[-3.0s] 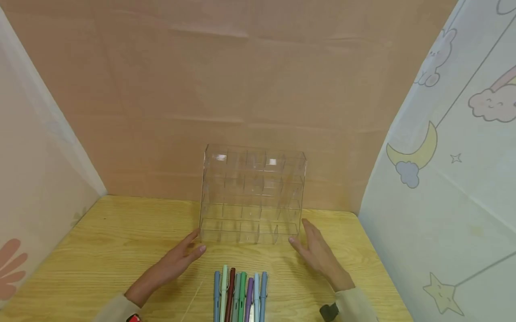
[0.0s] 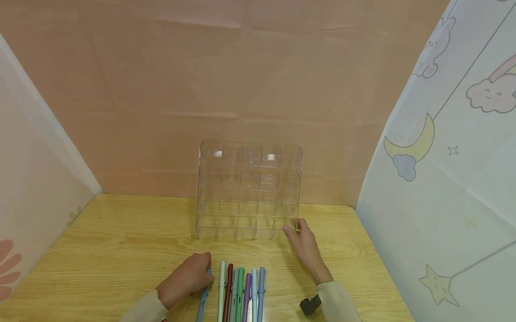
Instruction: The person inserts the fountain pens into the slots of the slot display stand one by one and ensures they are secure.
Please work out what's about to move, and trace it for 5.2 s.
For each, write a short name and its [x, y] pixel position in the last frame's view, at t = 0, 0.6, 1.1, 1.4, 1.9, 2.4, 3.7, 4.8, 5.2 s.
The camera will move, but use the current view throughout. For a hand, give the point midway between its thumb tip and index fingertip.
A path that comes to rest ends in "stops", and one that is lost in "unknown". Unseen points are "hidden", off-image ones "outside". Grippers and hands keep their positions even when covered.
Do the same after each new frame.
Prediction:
blue fountain pen: [203, 297] [200, 297] [199, 293] [197, 290] [201, 284] [207, 274] [237, 237] [249, 224] [256, 224]
left hand: [209, 282] [209, 280] [209, 274] [206, 267] [204, 261] [207, 253] [228, 231] [240, 222] [249, 221]

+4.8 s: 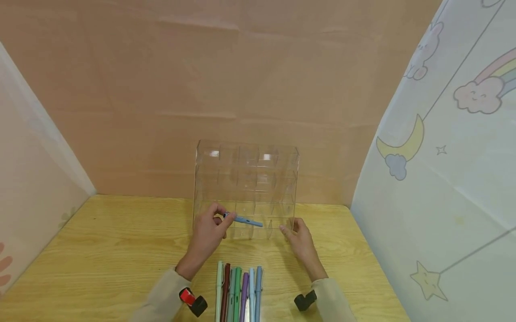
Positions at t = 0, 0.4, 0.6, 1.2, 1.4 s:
blue fountain pen: [244, 220] [251, 220] [252, 218] [259, 221] [260, 221]
left hand: [235, 218] [244, 217] [246, 217] [254, 219] [255, 220]

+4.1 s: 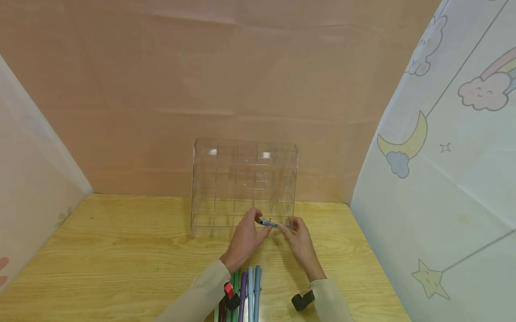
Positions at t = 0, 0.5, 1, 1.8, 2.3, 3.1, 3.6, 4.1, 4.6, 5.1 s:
pale mint green fountain pen: [219, 298] [219, 298] [219, 298] [219, 298] [219, 298] [219, 298] [218, 292] [218, 292] [212, 295] [207, 289]
left hand: [271, 225] [257, 230] [247, 238] [229, 251] [223, 258] [223, 269] [221, 271] [220, 272] [220, 270] [221, 264]

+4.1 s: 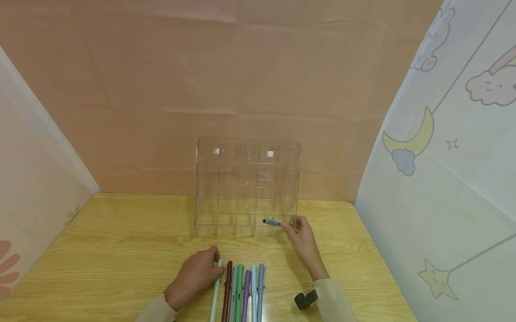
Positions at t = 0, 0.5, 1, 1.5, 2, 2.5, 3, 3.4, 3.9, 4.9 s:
pale mint green fountain pen: [216, 290] [210, 292] [205, 285] [208, 280] [212, 272] [211, 260] [213, 246] [218, 239] [227, 228] [241, 219]
left hand: [223, 271] [223, 269] [224, 262] [225, 258] [223, 250] [217, 243] [218, 232] [221, 225] [222, 219] [235, 218]

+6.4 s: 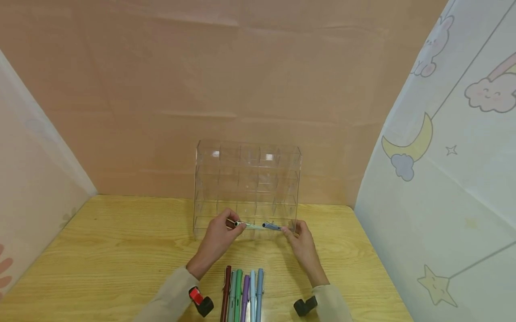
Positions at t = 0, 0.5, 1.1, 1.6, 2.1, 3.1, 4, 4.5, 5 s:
left hand: [245, 226] [248, 227] [251, 227] [253, 228] [253, 228] [246, 228] [229, 248] [227, 258] [230, 266]

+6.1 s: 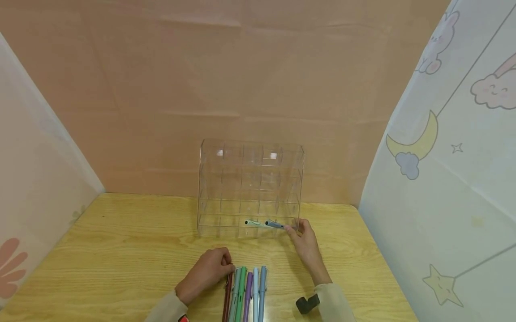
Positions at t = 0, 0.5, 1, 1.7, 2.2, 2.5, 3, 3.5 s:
dark red fountain pen: [227, 294] [223, 295] [218, 293] [209, 288] [208, 286] [207, 282] [211, 270] [217, 247]
left hand: [236, 272] [232, 274] [225, 273] [222, 268] [222, 262] [220, 258] [220, 249] [217, 229]

